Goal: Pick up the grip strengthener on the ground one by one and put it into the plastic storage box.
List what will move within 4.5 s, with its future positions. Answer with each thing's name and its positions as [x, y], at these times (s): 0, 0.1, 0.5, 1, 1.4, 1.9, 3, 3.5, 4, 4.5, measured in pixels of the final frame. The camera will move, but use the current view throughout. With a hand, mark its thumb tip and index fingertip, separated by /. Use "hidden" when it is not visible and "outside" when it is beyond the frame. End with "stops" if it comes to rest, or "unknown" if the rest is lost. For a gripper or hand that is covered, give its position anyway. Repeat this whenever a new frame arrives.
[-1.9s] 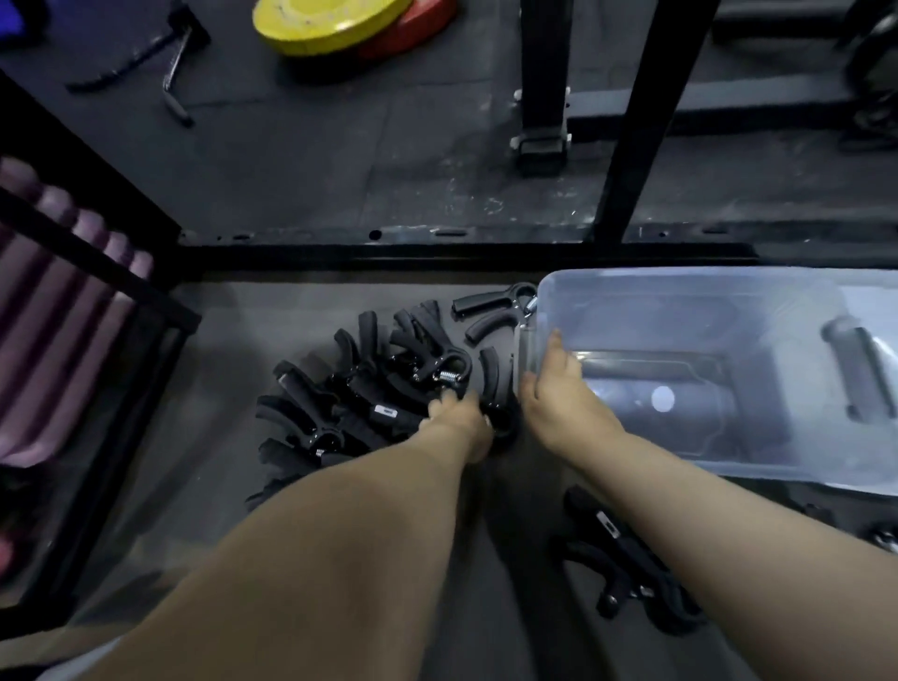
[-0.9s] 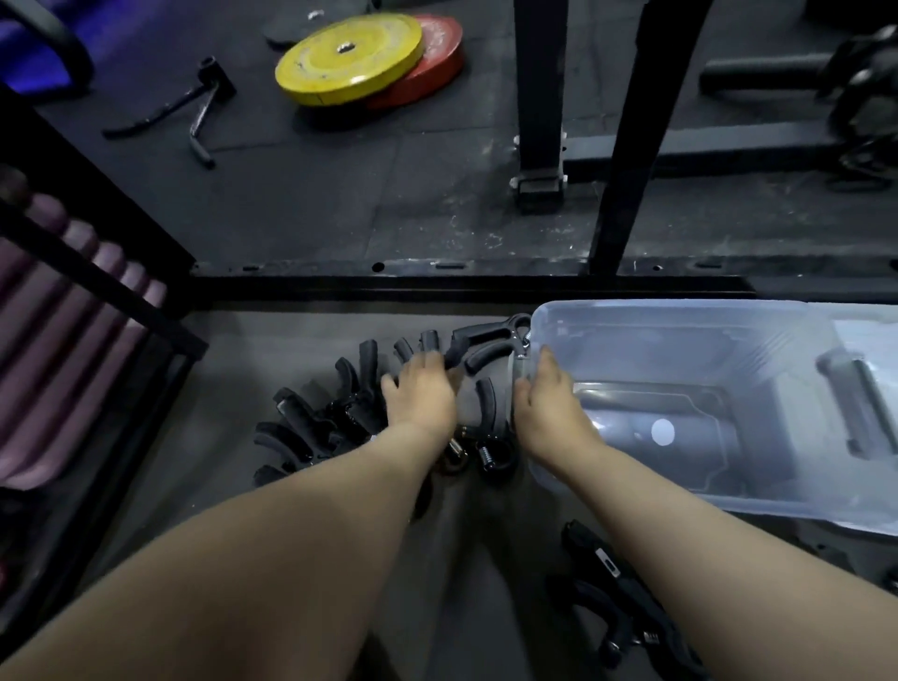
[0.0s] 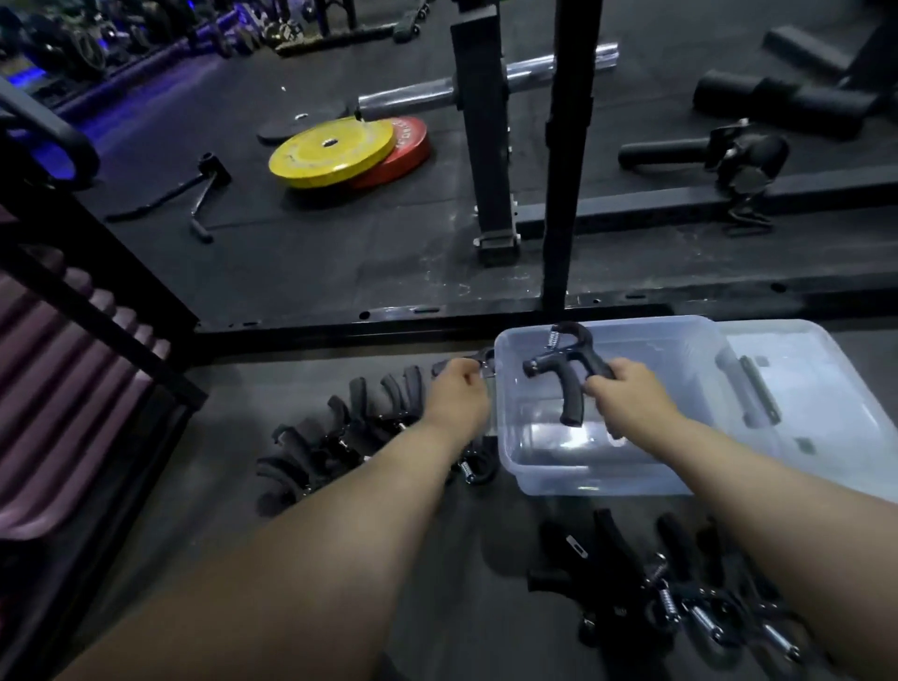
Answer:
black grip strengthener: [570, 368] [583, 386] [549, 421] [553, 428] [549, 421] stops
black grip strengthener: [377, 469] [377, 469] [377, 469] [377, 469] [377, 469] [404, 467] [512, 312] [645, 409] [611, 420] [608, 428]
left hand: [480, 370]/[486, 378] [510, 390]/[515, 394] [512, 411]/[511, 376] [511, 402]/[513, 381] [440, 436]/[429, 420] [388, 493]/[397, 462] [505, 343]/[499, 339] [505, 398]/[509, 360] [505, 402]/[493, 353] [504, 402]/[492, 353]
right hand: [592, 387]/[598, 393] [606, 405]/[609, 404] [545, 443]/[546, 446] [552, 429]/[557, 432] [474, 388]/[507, 353] [485, 393]/[509, 348] [484, 300]/[490, 326] [644, 425]/[647, 423] [615, 415]/[629, 432] [619, 429]/[636, 419]

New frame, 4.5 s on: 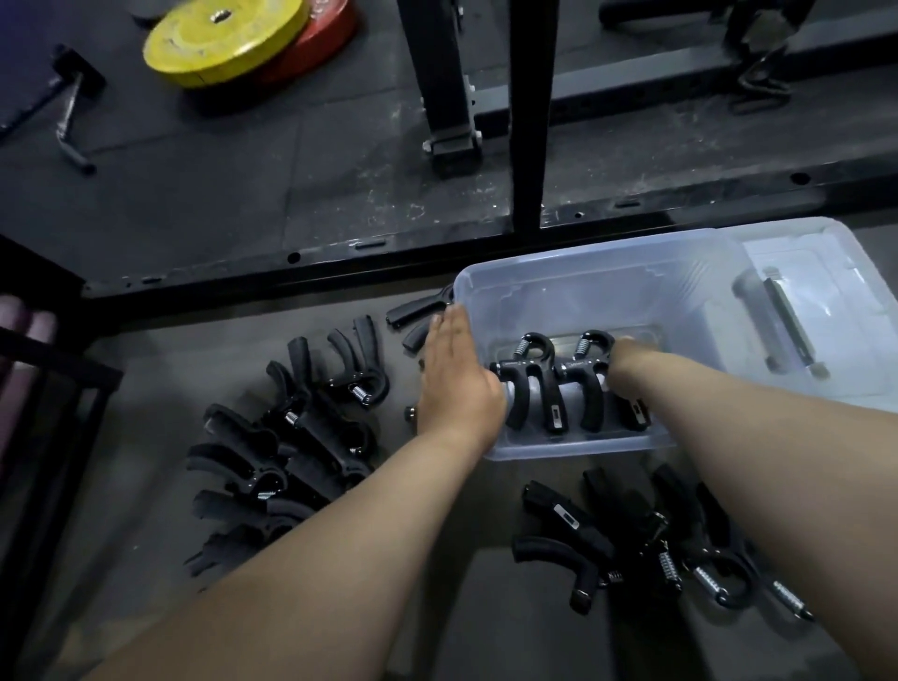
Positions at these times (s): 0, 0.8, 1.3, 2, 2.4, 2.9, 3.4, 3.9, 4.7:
black grip strengthener: [443, 417] [443, 417] [442, 406] [443, 434] [426, 429] [398, 310] [572, 356] [535, 371] [534, 376]
left hand: [472, 364]/[452, 302] [403, 439]/[400, 427] [437, 417]/[430, 404] [456, 450]/[428, 449] [424, 430]/[412, 447] [299, 300]/[338, 325] [479, 370]/[476, 331] [467, 360]/[465, 320] [470, 359]/[463, 317]
right hand: [610, 374]/[629, 358] [439, 349]/[441, 300] [442, 345]/[462, 277] [444, 344]/[463, 277] [440, 361]/[459, 296] [395, 324]/[399, 312] [589, 356]/[595, 362] [541, 369]/[555, 383] [547, 369]/[564, 369]

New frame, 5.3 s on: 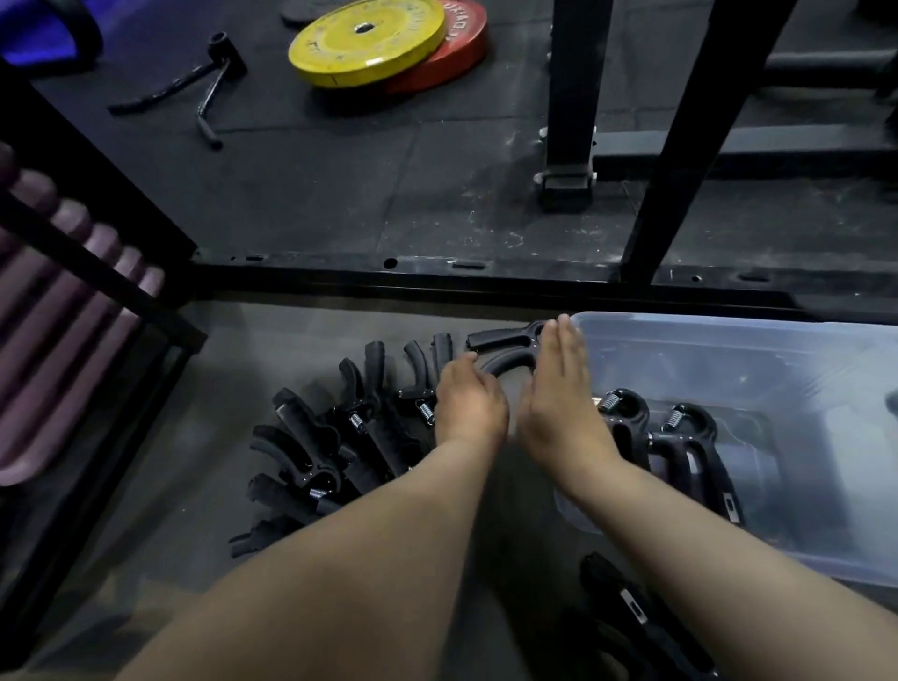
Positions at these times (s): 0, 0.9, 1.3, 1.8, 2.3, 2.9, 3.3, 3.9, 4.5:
black grip strengthener: [508, 347] [513, 347] [475, 302] [693, 366] [733, 450] [695, 456] [693, 452] [706, 456] [706, 456]
left hand: [477, 370]/[473, 354] [496, 361]/[487, 376] [456, 326]/[472, 347] [632, 381]/[627, 431] [580, 421]/[567, 359] [575, 415]/[562, 343] [576, 415]/[563, 342] [545, 415]/[523, 368] [429, 439]/[428, 414]
right hand: [531, 373]/[556, 322] [544, 378]/[554, 321] [544, 369]/[546, 331] [687, 358]/[686, 362] [737, 453]/[739, 458] [706, 470]/[704, 467] [708, 456]/[712, 452] [604, 375]/[602, 374] [527, 404]/[550, 348]

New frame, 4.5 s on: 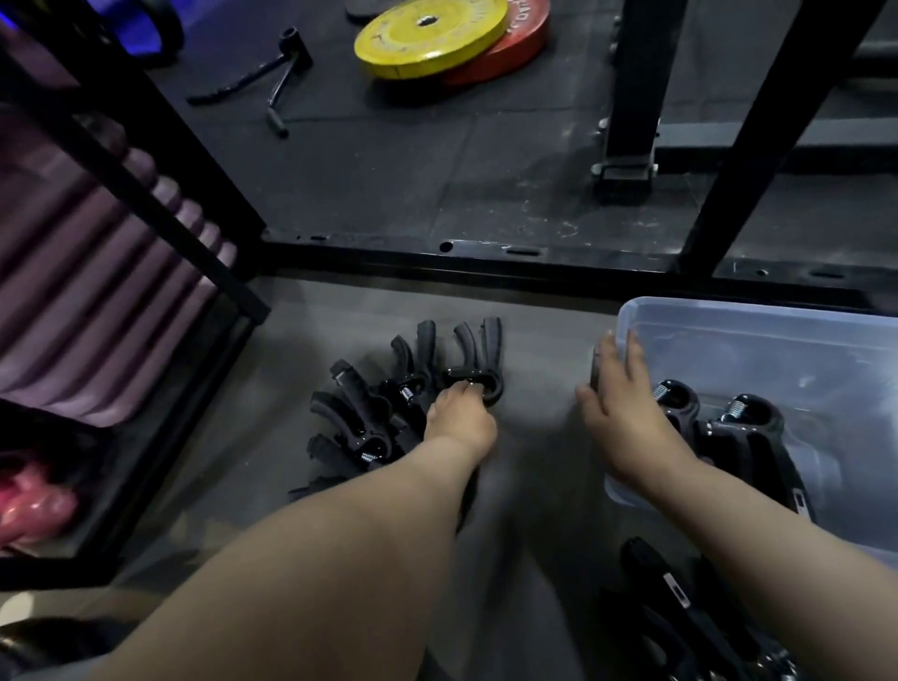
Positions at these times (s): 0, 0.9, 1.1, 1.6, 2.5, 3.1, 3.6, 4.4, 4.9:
black grip strengthener: [477, 364] [500, 373] [507, 350] [552, 268] [710, 423] [669, 424] [669, 429] [672, 438] [683, 422]
left hand: [479, 413]/[477, 391] [518, 415]/[510, 399] [517, 361]/[499, 359] [502, 203]/[513, 236] [625, 404]/[622, 351] [625, 385]/[623, 337] [626, 386]/[620, 335] [624, 385]/[619, 337] [463, 444]/[459, 415]
right hand: [581, 381]/[607, 329] [586, 379]/[609, 325] [586, 381]/[611, 327] [580, 392]/[605, 332] [726, 403]/[740, 433] [679, 417]/[683, 427] [702, 436]/[727, 404] [676, 383]/[690, 383] [591, 375]/[637, 314]

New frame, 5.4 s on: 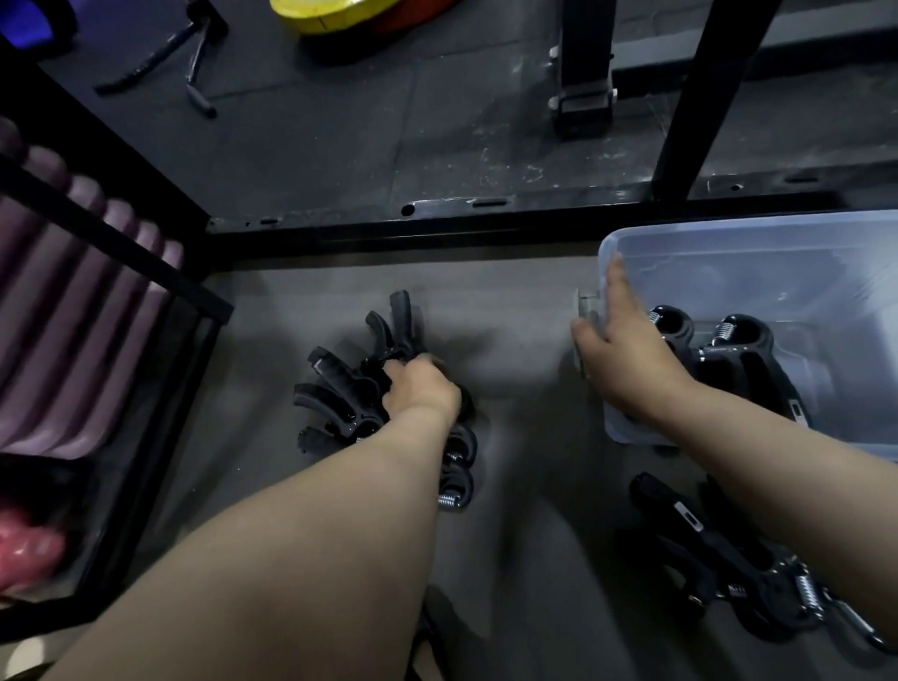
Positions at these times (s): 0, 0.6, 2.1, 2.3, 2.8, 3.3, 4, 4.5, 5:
black grip strengthener: [438, 386] [484, 298] [777, 358] [758, 368] [756, 370] [750, 369] [755, 356] stops
black grip strengthener: [456, 422] [456, 422] [456, 422] [456, 422] [456, 422] [456, 422] [430, 404] [437, 396] [485, 358]
left hand: [441, 385]/[444, 367] [460, 258]/[439, 284] [624, 323]/[623, 287] [624, 317]/[628, 279] [618, 314]/[618, 272] [615, 313]/[619, 275] [457, 417]/[431, 400] [479, 420]/[431, 390] [528, 363]/[477, 366]
right hand: [581, 317]/[619, 244] [584, 315]/[622, 249] [772, 353]/[767, 356] [750, 352]/[763, 361] [754, 384]/[759, 388] [741, 342]/[790, 324] [576, 313]/[621, 251] stops

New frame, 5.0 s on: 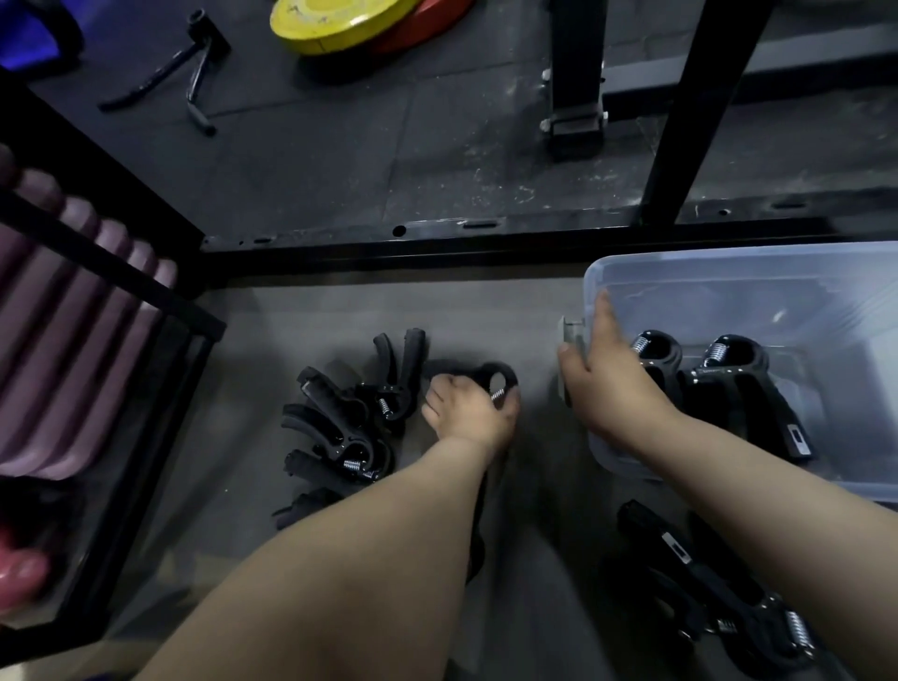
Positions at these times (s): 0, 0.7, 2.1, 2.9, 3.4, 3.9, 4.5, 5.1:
black grip strengthener: [470, 385] [452, 272] [660, 375] [653, 378] [670, 364] stops
black grip strengthener: [397, 375] [397, 375] [397, 375] [397, 375] [397, 375] [398, 375] [411, 369] [534, 215]
left hand: [515, 387]/[466, 389] [387, 242]/[437, 249] [591, 374]/[579, 309] [592, 373]/[580, 308] [529, 344]/[506, 319] [431, 417]/[412, 410] [446, 391]/[426, 380] [503, 189]/[505, 166]
right hand: [565, 342]/[605, 284] [567, 336]/[606, 284] [683, 407]/[680, 409] [667, 407]/[691, 377] [573, 322]/[597, 277] [566, 348]/[591, 278] [567, 349]/[592, 279] [565, 358]/[594, 289]

